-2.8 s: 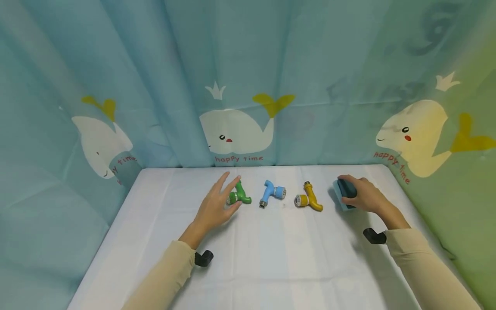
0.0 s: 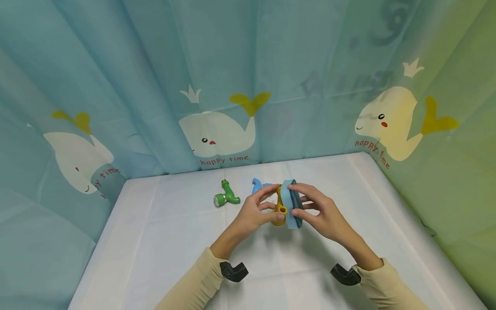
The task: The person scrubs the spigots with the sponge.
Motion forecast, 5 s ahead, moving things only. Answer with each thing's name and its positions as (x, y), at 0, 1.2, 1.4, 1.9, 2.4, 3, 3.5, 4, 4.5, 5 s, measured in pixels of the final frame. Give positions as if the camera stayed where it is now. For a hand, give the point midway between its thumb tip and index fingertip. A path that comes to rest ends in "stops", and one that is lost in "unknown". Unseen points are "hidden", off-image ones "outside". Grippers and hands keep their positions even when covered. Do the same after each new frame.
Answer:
yellow spigot: (280, 208) (277, 219) (275, 220) (273, 208) (271, 209) (269, 200) (268, 202) (269, 212) stops
blue two-layer sponge: (291, 204) (290, 202) (287, 208) (286, 208) (285, 210) (293, 205) (290, 209) (283, 207) (291, 191) (290, 190)
left hand: (283, 199) (278, 211) (277, 210) (273, 205) (271, 204) (266, 199) (265, 202) (266, 207) (269, 213) (267, 216)
right hand: (292, 201) (285, 206) (284, 211) (285, 210) (281, 211) (284, 207) (282, 207) (276, 211) (281, 198) (282, 194)

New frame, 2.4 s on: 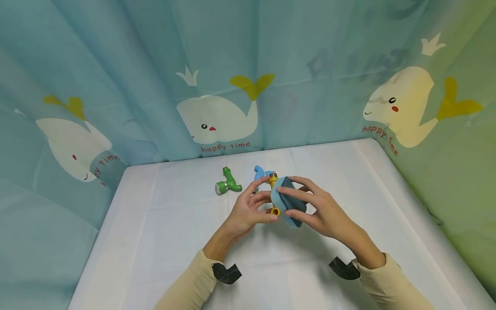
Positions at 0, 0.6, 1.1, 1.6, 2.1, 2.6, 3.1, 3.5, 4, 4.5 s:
yellow spigot: (274, 200) (271, 191) (270, 194) (271, 204) (275, 204) (274, 207) (273, 215) (264, 196) stops
blue two-layer sponge: (288, 201) (296, 197) (293, 200) (286, 199) (294, 182) (294, 181) (283, 192) (283, 209) (292, 207) (298, 201)
left hand: (273, 196) (268, 191) (268, 194) (268, 198) (272, 204) (269, 208) (269, 210) (263, 200) stops
right hand: (284, 202) (288, 199) (285, 199) (279, 202) (284, 189) (286, 185) (280, 192) (276, 213) (283, 209) (291, 200)

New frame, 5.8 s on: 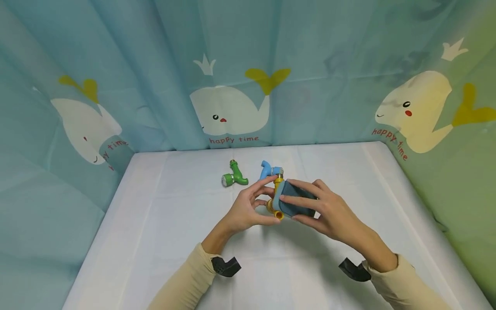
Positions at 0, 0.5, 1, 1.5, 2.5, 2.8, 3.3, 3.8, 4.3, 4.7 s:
yellow spigot: (275, 201) (279, 203) (284, 215) (284, 215) (273, 197) (274, 199) (271, 199) (269, 198) (270, 199) (272, 203)
blue two-layer sponge: (295, 200) (297, 184) (302, 194) (307, 188) (290, 200) (294, 198) (298, 202) (298, 208) (302, 205) (302, 211)
left hand: (278, 198) (279, 205) (284, 217) (283, 216) (272, 194) (274, 199) (275, 205) (273, 204) (274, 203) (277, 207)
right hand: (286, 207) (294, 179) (297, 184) (298, 183) (286, 200) (293, 197) (291, 205) (291, 205) (294, 203) (293, 208)

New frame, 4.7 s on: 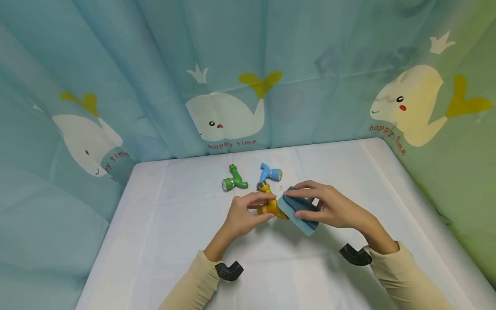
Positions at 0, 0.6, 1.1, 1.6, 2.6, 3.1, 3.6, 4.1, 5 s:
yellow spigot: (270, 204) (265, 193) (264, 188) (260, 189) (258, 191) (262, 193) (265, 196) stops
blue two-layer sponge: (299, 210) (293, 206) (283, 202) (287, 202) (298, 199) (298, 200) (297, 202) (289, 198) (288, 195)
left hand: (275, 208) (266, 195) (264, 187) (255, 182) (250, 180) (251, 181) (250, 184) (260, 188) (264, 196)
right hand: (290, 208) (289, 202) (282, 197) (283, 196) (299, 194) (298, 195) (297, 196) (289, 197) (279, 195)

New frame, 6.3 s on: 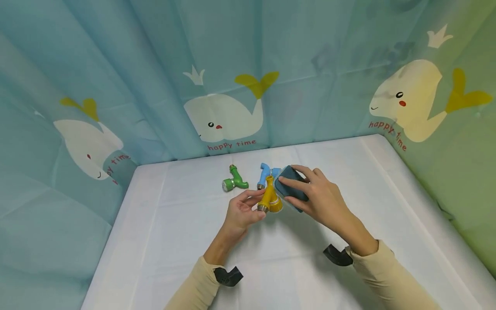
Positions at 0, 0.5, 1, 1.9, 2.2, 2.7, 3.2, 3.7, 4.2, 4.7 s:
yellow spigot: (270, 197) (270, 200) (267, 197) (265, 190) (265, 187) (265, 189) (262, 192) (265, 200) (264, 190) (266, 193)
blue two-layer sponge: (291, 188) (287, 182) (295, 182) (286, 189) (283, 191) (293, 186) (286, 194) (285, 192) (290, 198) (306, 197)
left hand: (264, 202) (264, 204) (256, 199) (263, 193) (263, 191) (259, 191) (260, 192) (263, 193) (261, 193) (254, 189)
right hand: (281, 191) (280, 190) (285, 193) (279, 201) (276, 202) (281, 193) (280, 193) (275, 193) (285, 195) (300, 194)

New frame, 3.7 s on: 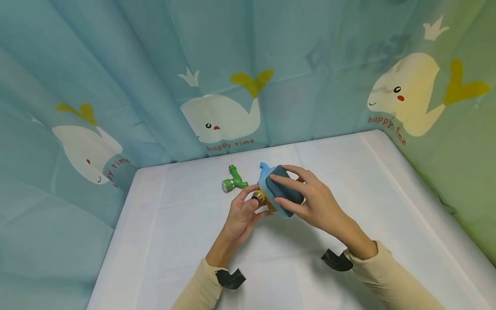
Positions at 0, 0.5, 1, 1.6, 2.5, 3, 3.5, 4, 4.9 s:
yellow spigot: (263, 199) (262, 189) (264, 192) (262, 198) (258, 197) (258, 199) (259, 203) (257, 196) (270, 206)
blue two-layer sponge: (283, 190) (288, 197) (304, 195) (299, 197) (288, 199) (291, 198) (285, 200) (281, 190) (295, 211)
left hand: (261, 193) (259, 192) (252, 188) (258, 192) (258, 196) (253, 190) (254, 191) (251, 188) (267, 203)
right hand: (273, 192) (283, 194) (298, 192) (296, 196) (285, 197) (286, 197) (282, 199) (279, 193) (284, 205)

